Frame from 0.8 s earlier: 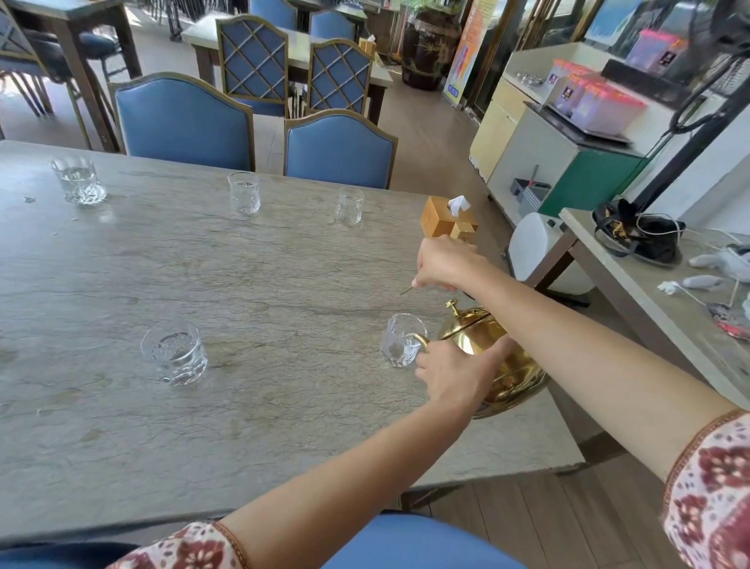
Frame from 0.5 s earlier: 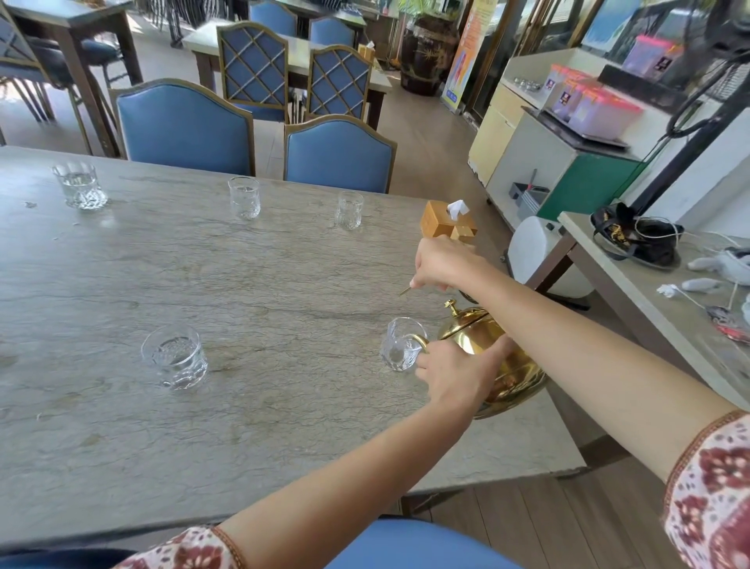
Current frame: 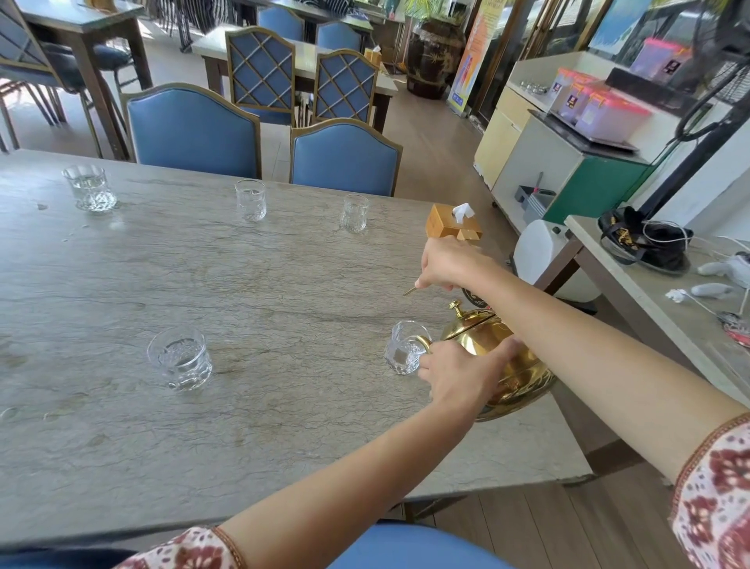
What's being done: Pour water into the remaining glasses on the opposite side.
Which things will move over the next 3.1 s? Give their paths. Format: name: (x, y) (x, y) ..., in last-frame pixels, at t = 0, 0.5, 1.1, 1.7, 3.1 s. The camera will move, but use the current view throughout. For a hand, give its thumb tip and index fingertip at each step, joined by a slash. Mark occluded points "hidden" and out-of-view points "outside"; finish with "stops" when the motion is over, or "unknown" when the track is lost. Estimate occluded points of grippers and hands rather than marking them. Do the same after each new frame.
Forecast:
gold metal teapot: (497, 361) (498, 364) (510, 367) (507, 372) (249, 262)
left hand: (518, 335)/(457, 356) (517, 338)/(464, 361) (549, 334)/(486, 367) (534, 348)/(465, 363) (249, 296)/(231, 241)
right hand: (415, 282)/(430, 279) (421, 285)/(439, 281) (434, 287)/(450, 282) (430, 291)/(450, 291) (249, 225)/(241, 212)

